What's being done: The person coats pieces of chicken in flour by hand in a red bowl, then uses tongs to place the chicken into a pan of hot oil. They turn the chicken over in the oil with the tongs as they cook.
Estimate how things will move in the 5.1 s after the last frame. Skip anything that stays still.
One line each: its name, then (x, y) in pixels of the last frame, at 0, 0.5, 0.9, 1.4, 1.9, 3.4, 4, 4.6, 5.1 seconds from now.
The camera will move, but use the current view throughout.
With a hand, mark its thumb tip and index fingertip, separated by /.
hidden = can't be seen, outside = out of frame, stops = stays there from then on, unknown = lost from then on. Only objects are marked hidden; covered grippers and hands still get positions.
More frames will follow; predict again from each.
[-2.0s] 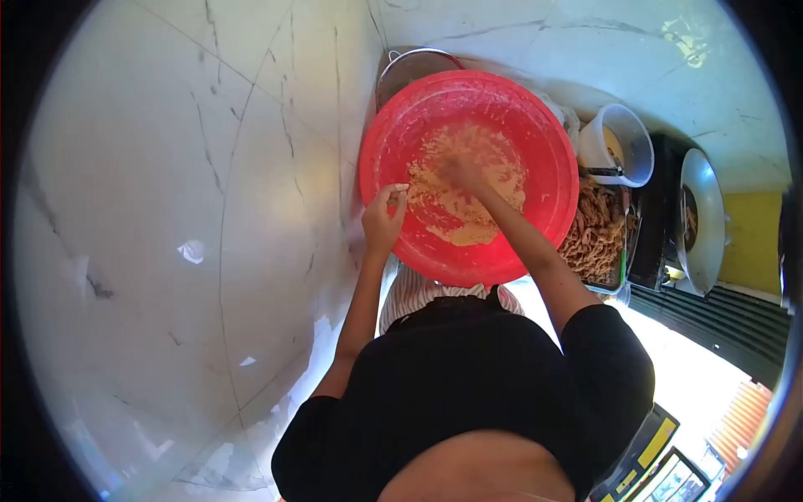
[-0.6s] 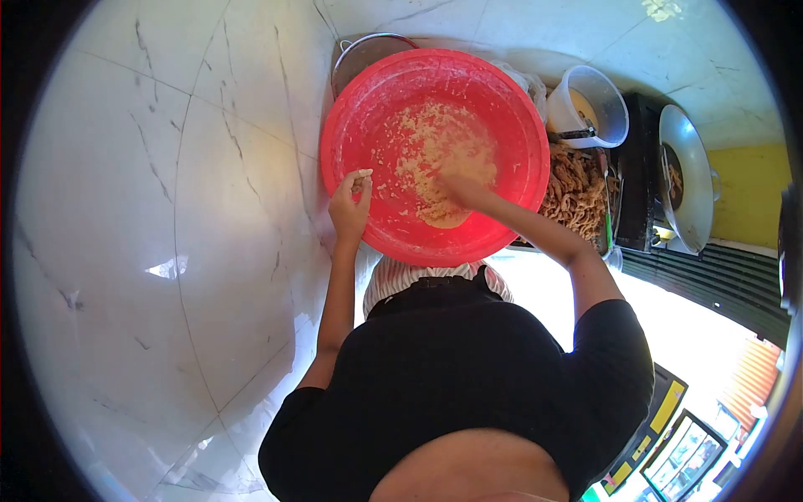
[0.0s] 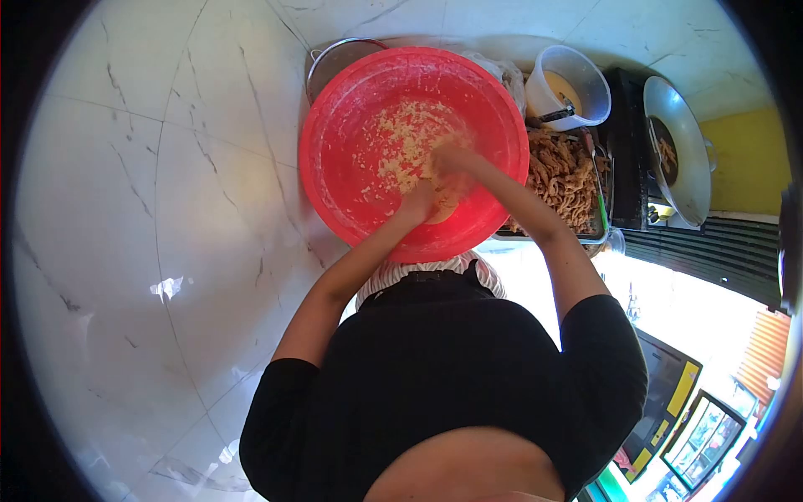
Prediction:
flour-coated raw chicken piece: (433, 168) (426, 169) (411, 218) (406, 190) (395, 189) (390, 167) (380, 131) (425, 169) (417, 169)
left hand: (437, 206)/(428, 194) (403, 188)/(398, 175) (359, 193)/(352, 182) (358, 195)/(350, 183) (354, 195)/(347, 183) (355, 196)/(349, 186) (354, 196)/(348, 188) (367, 196)/(360, 188) (428, 219)/(423, 195)
right hand: (442, 181)/(435, 167) (433, 185)/(428, 173) (420, 227)/(415, 208) (404, 193)/(401, 183) (396, 200)/(394, 188) (388, 162)/(385, 163) (379, 137)/(381, 117) (420, 179)/(424, 172) (420, 178)/(421, 163)

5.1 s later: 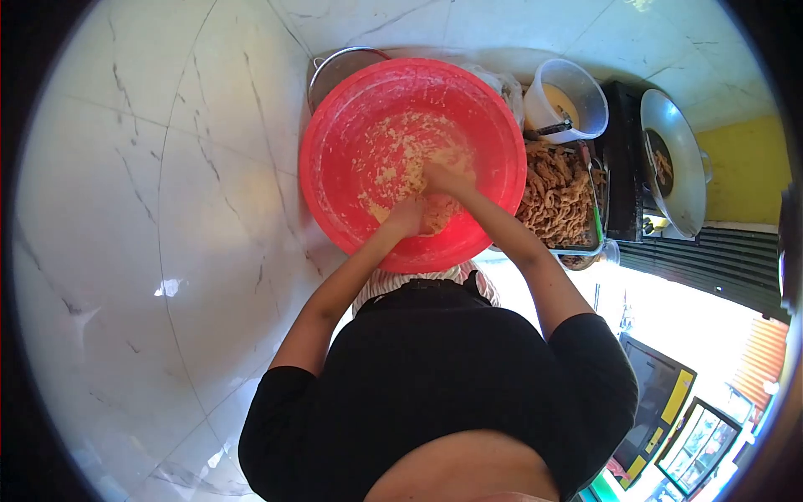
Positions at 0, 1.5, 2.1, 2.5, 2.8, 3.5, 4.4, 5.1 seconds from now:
flour-coated raw chicken piece: (418, 179) (418, 190) (398, 220) (414, 167) (404, 218) (405, 172) (394, 208) (382, 182)
left hand: (428, 229)/(424, 205) (422, 233)/(419, 215) (353, 201)/(349, 189) stops
right hand: (421, 188)/(422, 173) (416, 199)/(420, 178) (390, 212)/(390, 218) (406, 173)/(409, 169) (403, 231)/(401, 206) (397, 173)/(396, 171) (393, 192)/(381, 205) (379, 190)/(380, 165)

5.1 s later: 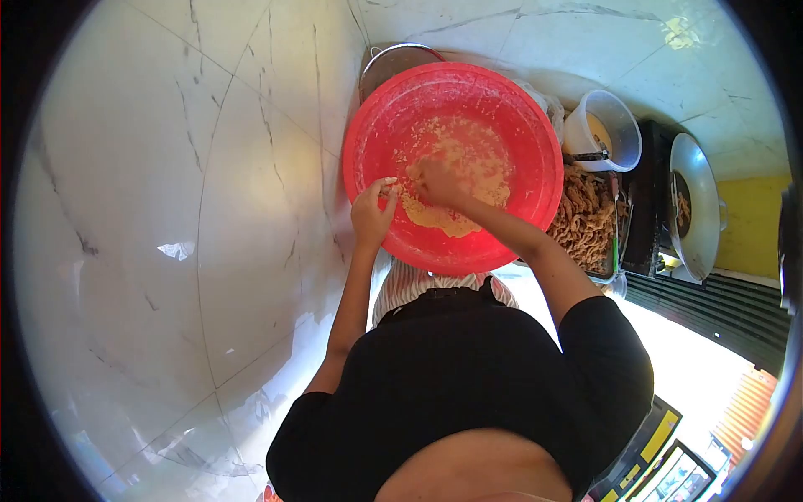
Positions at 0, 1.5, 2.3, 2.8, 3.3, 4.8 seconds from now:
flour-coated raw chicken piece: (420, 178) (416, 209) (426, 185) (401, 159) (444, 236) (497, 163)
right hand: (416, 185)/(421, 161) (427, 214)/(423, 208) (437, 201)/(425, 183) (410, 163)/(401, 150) (450, 242)/(447, 230) (492, 185)/(487, 164)

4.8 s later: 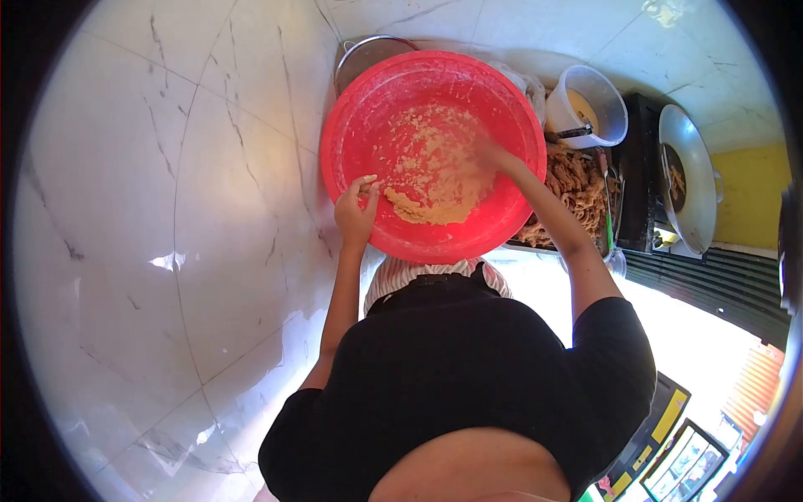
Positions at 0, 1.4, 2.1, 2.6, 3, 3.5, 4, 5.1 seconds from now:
flour-coated raw chicken piece: (478, 148) (384, 196) (422, 173) (445, 170) (453, 164) (429, 168) (417, 165) hidden
left hand: (376, 187)/(372, 179) (371, 184)/(366, 178) (422, 162)/(421, 156) (439, 155)/(433, 147) (462, 165)/(449, 145) (441, 172)/(429, 146) (378, 163)/(376, 154) (571, 185)/(553, 156)
right hand: (475, 170)/(468, 150) (385, 208)/(383, 204) (446, 192)/(449, 174) (451, 185)/(446, 188) (468, 185)/(463, 188) (443, 183)/(440, 185) (429, 178)/(429, 170) (608, 228)/(615, 222)

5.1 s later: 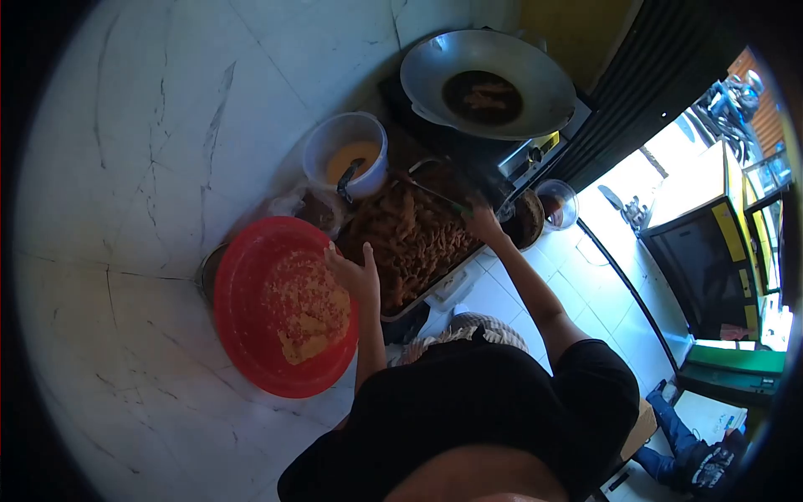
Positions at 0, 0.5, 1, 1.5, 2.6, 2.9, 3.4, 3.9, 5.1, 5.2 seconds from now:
metal tongs with green grips: (437, 195) (436, 195) (449, 206) (579, 250) (546, 80) (520, 90) (519, 92) (520, 87) (528, 77) (527, 80)
left hand: (365, 244)/(330, 243) (364, 249)/(338, 242) (368, 250)/(344, 240) (404, 249)/(394, 240) (497, 311)/(495, 309) (502, 232)/(494, 232) (509, 192)/(491, 195) (511, 187)/(483, 192) stops
right hand: (465, 212)/(468, 198) (457, 213)/(466, 208) (474, 244)/(486, 221) (587, 291)/(596, 269) (585, 90)/(567, 62) (552, 91)/(540, 78) (551, 88)/(539, 81) (559, 80)/(547, 72) (571, 74)/(555, 63) (569, 76)/(552, 65)

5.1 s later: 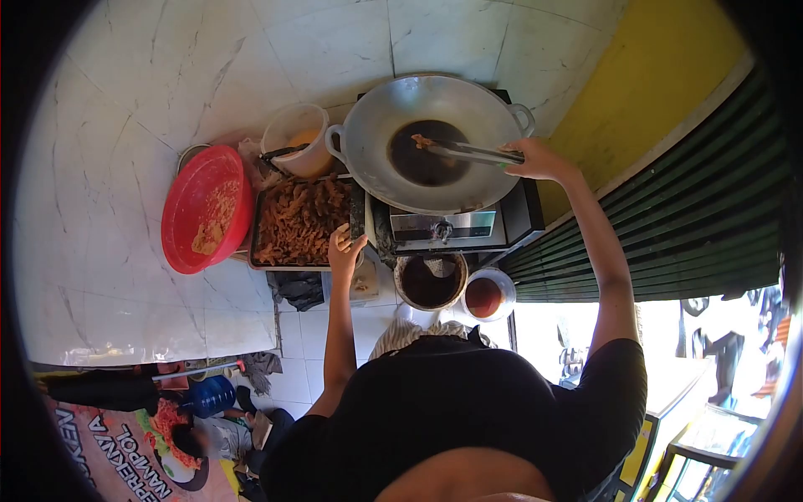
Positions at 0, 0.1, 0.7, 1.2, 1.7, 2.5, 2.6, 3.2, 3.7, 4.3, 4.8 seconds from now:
metal tongs with green grips: (472, 152) (469, 155) (466, 165) (467, 159) (470, 141) (470, 152) (468, 153) (388, 115) (321, 213) (327, 163) (461, 114)
golden fried chicken piece: (423, 142) (420, 148) (416, 158) (417, 151) (418, 123) (417, 138) (415, 139) (339, 117) (321, 244) hidden hidden
left hand: (366, 236)/(347, 226) (365, 236)/(348, 225) (366, 236)/(347, 225) (365, 236)/(348, 226) (364, 236)/(348, 226) (365, 236)/(349, 225) (365, 236)/(349, 226) (340, 300)/(334, 296) (384, 392)/(386, 392) (363, 364)/(360, 364) (426, 276)/(418, 271)
right hand: (510, 170)/(505, 151) (507, 172)/(501, 152) (503, 181)/(495, 165) (506, 185)/(501, 171) (504, 164)/(498, 146) (506, 178)/(498, 162) (504, 175)/(496, 157) (439, 124)/(423, 104) (338, 190)/(326, 192) (357, 151)/(334, 145) (500, 134)/(491, 107)

